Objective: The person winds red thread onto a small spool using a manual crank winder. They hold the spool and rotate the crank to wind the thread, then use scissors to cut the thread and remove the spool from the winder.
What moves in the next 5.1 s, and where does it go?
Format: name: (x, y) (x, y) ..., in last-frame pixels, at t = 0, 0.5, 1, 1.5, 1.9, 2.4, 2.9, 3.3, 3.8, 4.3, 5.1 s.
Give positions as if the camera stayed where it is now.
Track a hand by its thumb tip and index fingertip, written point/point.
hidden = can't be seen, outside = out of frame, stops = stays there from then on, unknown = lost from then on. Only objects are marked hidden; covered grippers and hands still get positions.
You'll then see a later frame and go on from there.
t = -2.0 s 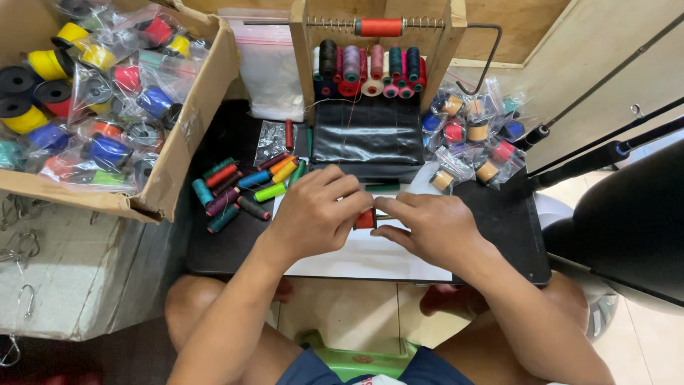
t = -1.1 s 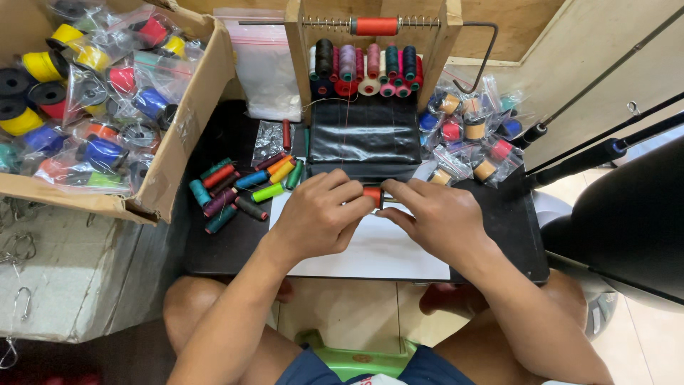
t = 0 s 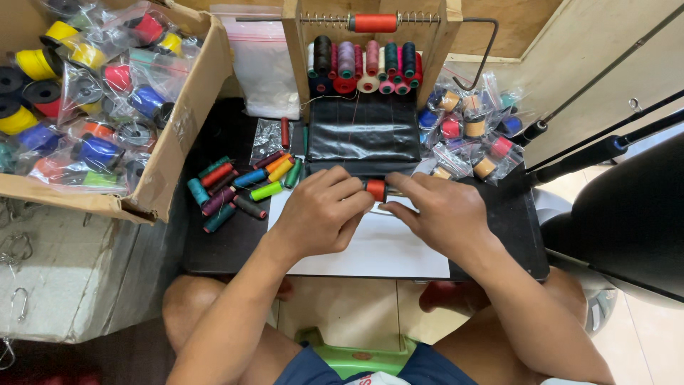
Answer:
small black spool of red thread on a metal rod: (375, 189) (369, 216) (375, 191) (365, 223) (388, 178) (368, 230) (383, 181) (364, 224) (383, 179) (368, 220) (370, 207)
left hand: (363, 202)/(364, 209) (357, 188)/(362, 195) (363, 199)/(365, 207) (358, 186)/(364, 193) (368, 198)/(366, 207) (359, 186)/(362, 193) (363, 199)/(362, 210) (356, 188)/(359, 198) (367, 199)/(365, 208) (359, 188)/(362, 194) (359, 196)/(362, 206)
right hand: (388, 203)/(389, 179) (378, 226)/(374, 198) (390, 205)/(388, 182) (378, 233)/(376, 209) (396, 192)/(399, 168) (381, 239)/(378, 215) (394, 194)/(396, 169) (376, 231)/(371, 207) (393, 192)/(393, 167) (380, 231)/(373, 203) (384, 218)/(383, 197)

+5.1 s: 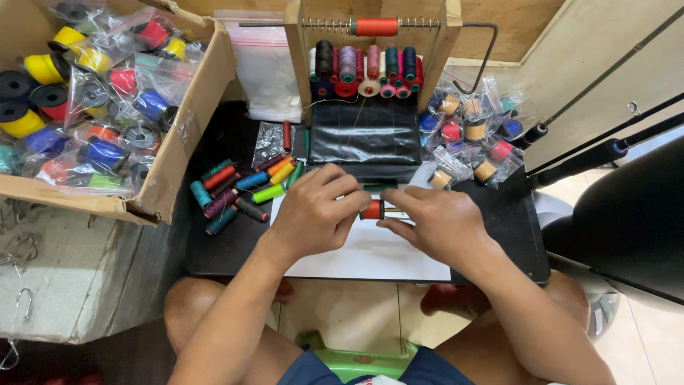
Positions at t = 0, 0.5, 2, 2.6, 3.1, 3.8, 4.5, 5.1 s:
small black spool of red thread on a metal rod: (371, 210) (388, 190) (392, 189) (365, 219) (380, 210) (365, 221) (388, 182) (363, 225)
right hand: (385, 220)/(384, 200) (397, 204)/(396, 174) (401, 203)/(399, 174) (379, 228)/(376, 203) (388, 225)/(385, 193) (379, 229)/(376, 207) (397, 194)/(399, 171) (377, 232)/(373, 212)

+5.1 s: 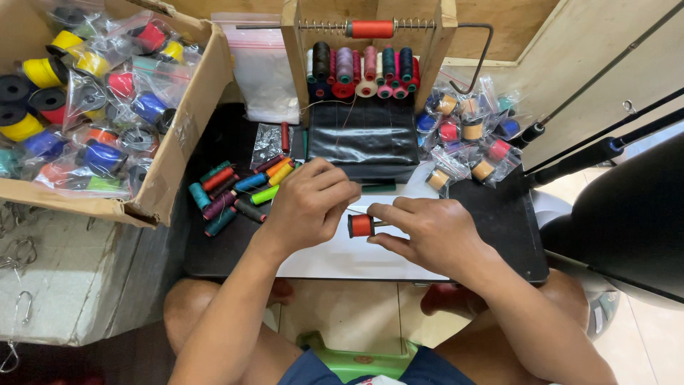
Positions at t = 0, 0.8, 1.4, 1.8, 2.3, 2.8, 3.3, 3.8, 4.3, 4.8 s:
small black spool of red thread on a metal rod: (361, 226) (379, 187) (364, 222) (364, 236) (377, 183) (375, 206) (365, 246) (382, 207) (369, 230) (391, 198)
left hand: (354, 191)/(357, 201) (362, 208)/(362, 213) (348, 236)/(350, 242) (360, 207)/(359, 211) (364, 191)/(365, 193) (368, 217)/(362, 223) (363, 221)/(363, 224) (365, 227)/(368, 230) (364, 198)/(369, 202) (370, 215)/(371, 221)
right hand: (375, 233)/(372, 213) (391, 203)/(389, 177) (377, 236)/(374, 210) (374, 249)/(372, 222) (382, 195)/(382, 169) (383, 218)/(384, 197) (375, 255)/(374, 234) (387, 220)/(389, 195) (378, 239)/(377, 217) (395, 213)/(398, 188)

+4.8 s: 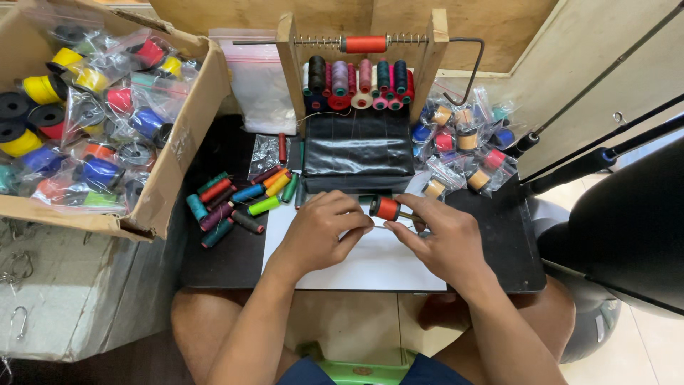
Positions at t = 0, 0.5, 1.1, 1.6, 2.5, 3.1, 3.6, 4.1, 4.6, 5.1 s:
small black spool of red thread on a metal rod: (387, 209) (374, 230) (393, 201) (377, 228) (387, 205) (375, 231) (389, 203) (373, 234) (392, 205) (376, 226)
left hand: (367, 226)/(367, 231) (372, 204)/(371, 209) (371, 216)/(372, 220) (371, 209)/(371, 212) (372, 215)/(371, 223) (364, 206)/(368, 208) (368, 219)/(368, 227) (363, 205)/(366, 214) (364, 214)/(365, 222) (364, 215)/(365, 226)
right hand: (392, 223)/(394, 198) (384, 238)/(384, 218) (396, 213)/(400, 190) (388, 238)/(386, 218) (395, 218)/(397, 196) (385, 240)/(383, 219) (396, 216)/(398, 193) (384, 242)/(381, 222) (395, 219)/(398, 196) (386, 236)/(385, 215)

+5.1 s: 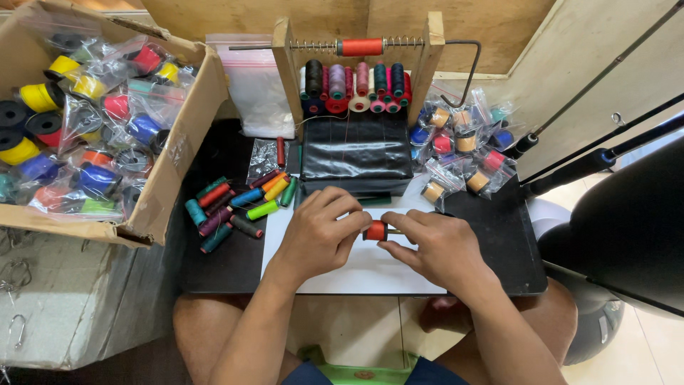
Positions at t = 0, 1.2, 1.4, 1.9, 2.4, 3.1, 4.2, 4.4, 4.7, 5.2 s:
small black spool of red thread on a metal rod: (375, 230) (375, 228) (371, 238) (369, 241) (381, 224) (367, 249) (370, 234) (366, 250) (373, 238) (381, 213)
right hand: (385, 239)/(384, 218) (385, 237)/(384, 216) (382, 246)/(380, 226) (380, 250)/(378, 230) (386, 237)/(388, 213) (378, 254)/(376, 235) (383, 243)/(381, 223) (377, 257)/(372, 236) (381, 250)/(379, 225) (387, 226)/(389, 203)

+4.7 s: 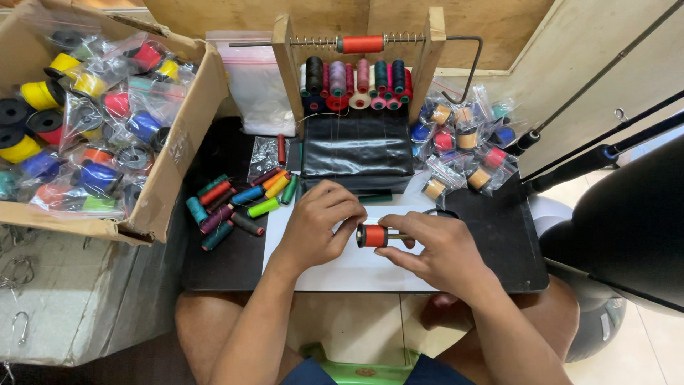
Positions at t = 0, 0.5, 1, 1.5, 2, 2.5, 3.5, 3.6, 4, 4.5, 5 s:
small black spool of red thread on a metal rod: (373, 235) (381, 211) (366, 240) (380, 225) (378, 216) (365, 247) (366, 242) (364, 252) (379, 222) (374, 224) (370, 240)
left hand: (362, 215)/(364, 219) (365, 223)/(366, 235) (362, 214)/(365, 222) (358, 214)/(363, 218) (366, 227)/(365, 237) (363, 216)/(365, 221) (370, 226)/(368, 234) (367, 222)/(367, 229) (363, 221)/(366, 225) (367, 226)/(369, 235) (365, 220)/(368, 226)
right hand: (381, 247)/(380, 223) (387, 223)/(389, 200) (378, 248)/(376, 228) (385, 238)/(386, 213) (387, 227)/(387, 206) (376, 255)/(372, 232) (380, 249)/(378, 229) (375, 257)/(374, 239) (386, 239)/(387, 210) (387, 235)/(387, 215) (377, 252)/(377, 226)

